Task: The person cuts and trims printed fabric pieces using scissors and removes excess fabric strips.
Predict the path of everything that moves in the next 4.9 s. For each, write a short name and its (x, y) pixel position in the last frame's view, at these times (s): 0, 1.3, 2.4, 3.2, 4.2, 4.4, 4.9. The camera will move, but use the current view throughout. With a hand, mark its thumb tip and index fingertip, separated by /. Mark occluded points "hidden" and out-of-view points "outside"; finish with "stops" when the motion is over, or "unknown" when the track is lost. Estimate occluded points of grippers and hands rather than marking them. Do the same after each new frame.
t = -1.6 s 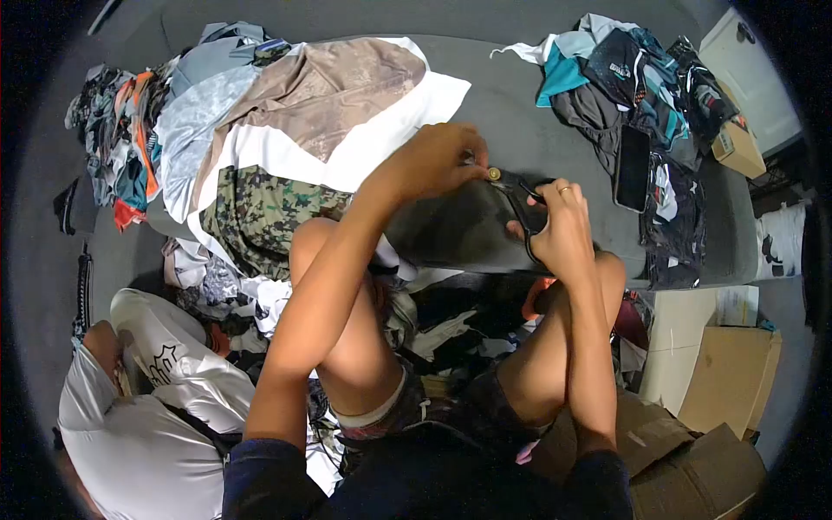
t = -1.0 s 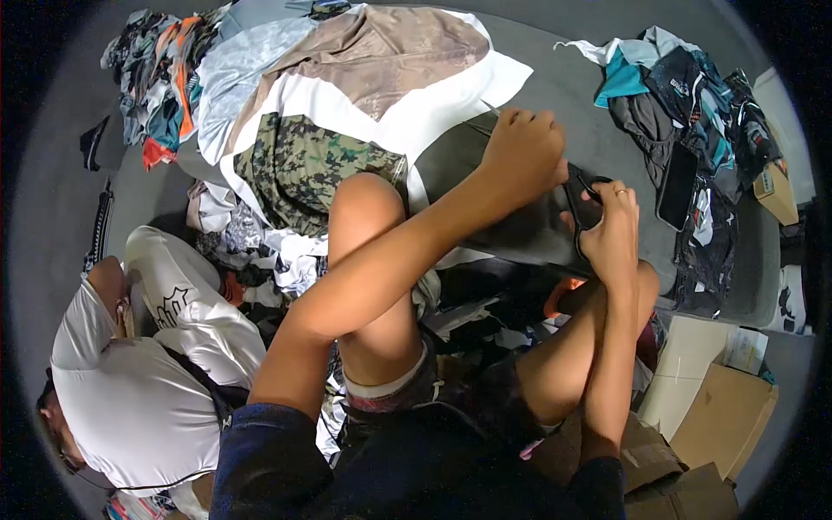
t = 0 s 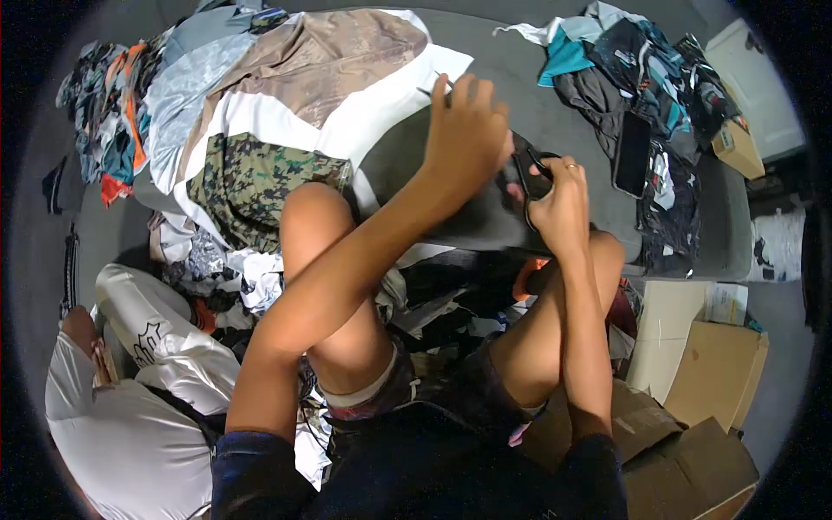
large black-handled scissors: (516, 149) (622, 133) (577, 182) (533, 245) (557, 198) stops
white fabric sheet with beige and camouflage prints: (312, 84) (328, 80) (401, 115) (381, 116) (421, 110) stops
left hand: (503, 131)/(497, 115) (375, 130)/(357, 121) (406, 223)/(414, 140) (465, 198)/(485, 146) (469, 180)/(481, 140) (470, 196)/(481, 145) (455, 198)/(479, 149)
right hand: (520, 186)/(542, 166) (588, 163)/(581, 184) (571, 223)/(557, 248) (540, 286)/(553, 302) (592, 227)/(609, 205) (592, 223)/(607, 201) (594, 217)/(608, 196)

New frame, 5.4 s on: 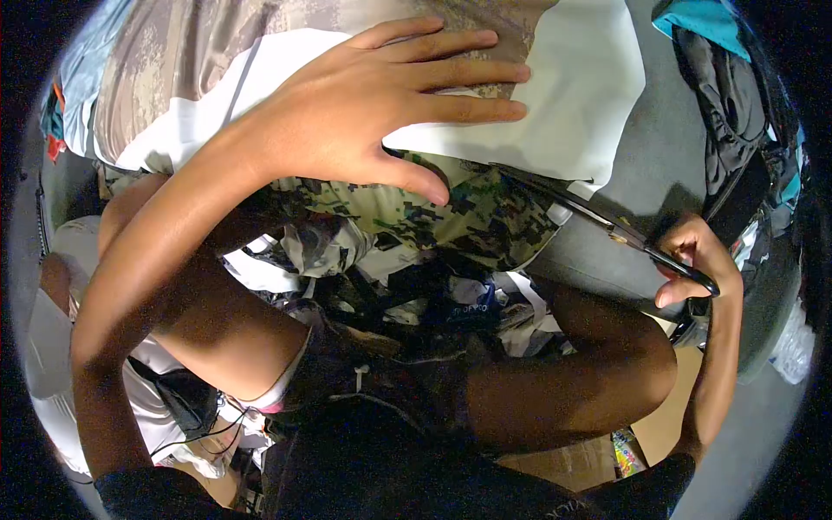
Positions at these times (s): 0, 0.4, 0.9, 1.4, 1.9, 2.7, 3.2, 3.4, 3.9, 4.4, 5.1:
large black-handled scissors: (621, 233) (620, 233) (626, 243) (584, 316) (464, 321) (457, 323) (488, 332) (488, 329) (486, 326) (491, 317) (498, 308)
white fabric sheet with beige and camouflage prints: (325, 23) (329, 26) (317, 25) (235, 22) (253, 13) outside (316, 3) (306, 4) (281, 2) (262, 2) (264, 3)
left hand: (436, 208)/(513, 109) (439, 211)/(515, 109) (434, 209)/(513, 107) (404, 89)/(480, 29) (406, 118)/(488, 44) (553, 120)/(605, 149) (610, 172)/(616, 163) (576, 159)/(597, 148) (488, 191)/(576, 167) (426, 161)/(579, 149) (421, 157)/(578, 130)
right hand: (655, 308)/(686, 275) (650, 308)/(684, 280) (654, 320)/(684, 293) (600, 401)/(605, 401) (428, 376)/(433, 385) (400, 373)/(415, 393) (440, 385)/(441, 395) (442, 380)/(443, 394) (438, 381)/(440, 392) (442, 371)/(452, 396) (449, 361)/(460, 391)

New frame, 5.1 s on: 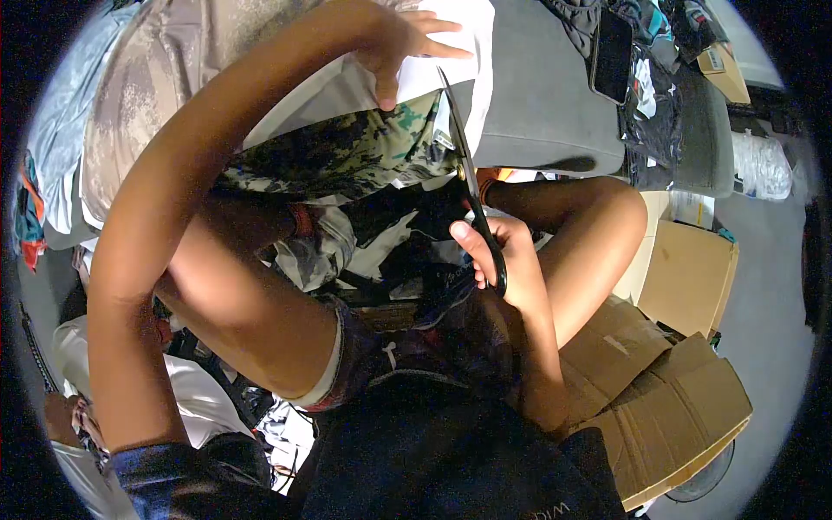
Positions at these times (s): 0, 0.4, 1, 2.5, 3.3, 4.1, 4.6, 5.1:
large black-handled scissors: (467, 169) (469, 171) (465, 166) (462, 166) (459, 137) (460, 143) stops
left hand: (371, 108)/(463, 53) (379, 105)/(458, 36) (378, 106)/(459, 34) (375, 106)/(461, 37) (400, 79)/(448, 27) unknown
right hand: (454, 226)/(478, 263) (453, 227)/(475, 263) (451, 223)/(466, 254) (447, 224)/(468, 259) (446, 190)/(467, 230) (444, 198)/(477, 239) stops

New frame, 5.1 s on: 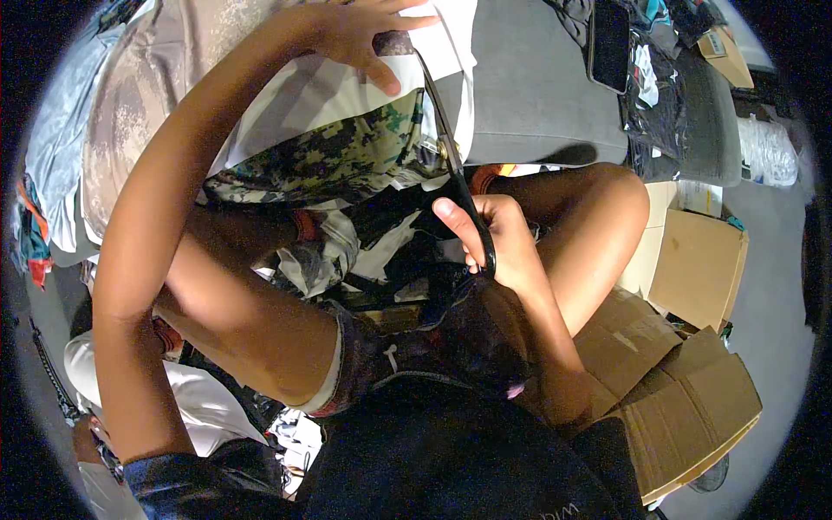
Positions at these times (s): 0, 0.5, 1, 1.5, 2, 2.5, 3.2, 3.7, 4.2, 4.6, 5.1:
large black-handled scissors: (450, 148) (447, 152) (449, 158) (438, 122) (438, 122) (439, 123) (441, 130) (441, 136) (428, 89) stops
white fabric sheet with beige and camouflage prints: hidden (219, 41) (213, 46) (223, 34) (227, 28) hidden hidden (226, 27) (224, 30) (236, 23) (234, 24)
right hand: (437, 205)/(470, 250) (449, 208)/(468, 248) (450, 217)/(474, 255) (426, 175)/(460, 220) unknown

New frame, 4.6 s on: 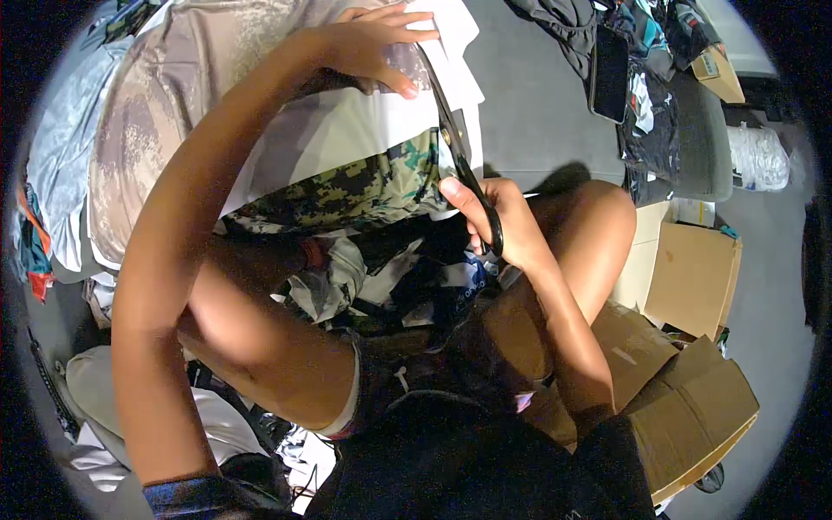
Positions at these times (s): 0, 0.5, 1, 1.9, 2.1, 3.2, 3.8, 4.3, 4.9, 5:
large black-handled scissors: (451, 134) (453, 136) (454, 139) (455, 144) (480, 163) (492, 42) (486, 53) (558, 56) (557, 66) (567, 59)
white fabric sheet with beige and camouflage prints: (254, 49) (251, 50) (249, 52) (243, 64) (231, 68) (301, 70) (294, 115) (333, 121) (335, 119) (325, 117)
left hand: (394, 89)/(435, 34) (395, 89)/(435, 33) (394, 91)/(433, 33) (401, 92)/(433, 33) (394, 84)/(407, 29) (135, 195)/(134, 207) (142, 256)/(138, 251) (154, 278)/(150, 274) (171, 85)/(161, 90) (138, 96)/(137, 99)

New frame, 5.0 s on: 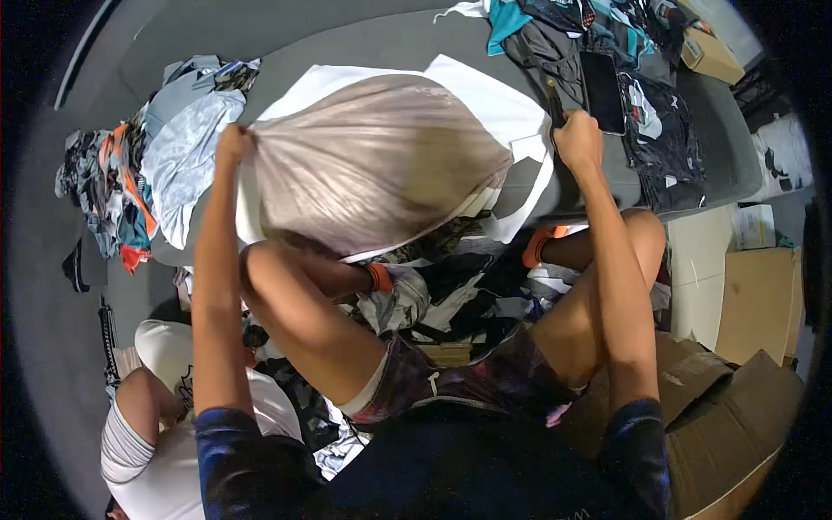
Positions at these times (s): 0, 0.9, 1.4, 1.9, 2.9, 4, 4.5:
large black-handled scissors: (551, 88) (471, 86) (494, 72) (512, 127) (523, 229) (499, 217) (500, 217)
white fabric sheet with beige and camouflage prints: (383, 159) (384, 165) (392, 164) (380, 175) (351, 163) (378, 199) (377, 204)
left hand: (248, 135)/(247, 138) (390, 85)/(391, 83) (390, 124)/(365, 92) (366, 150)/(346, 103) (430, 200)/(439, 133) (447, 189)/(463, 134) (448, 191)/(461, 133)
right hand: (560, 127)/(564, 125) (488, 121)/(498, 120) (492, 102)/(515, 106) (527, 167)/(534, 158) (542, 275)/(546, 269) (508, 264)/(540, 262) (508, 264)/(541, 263)

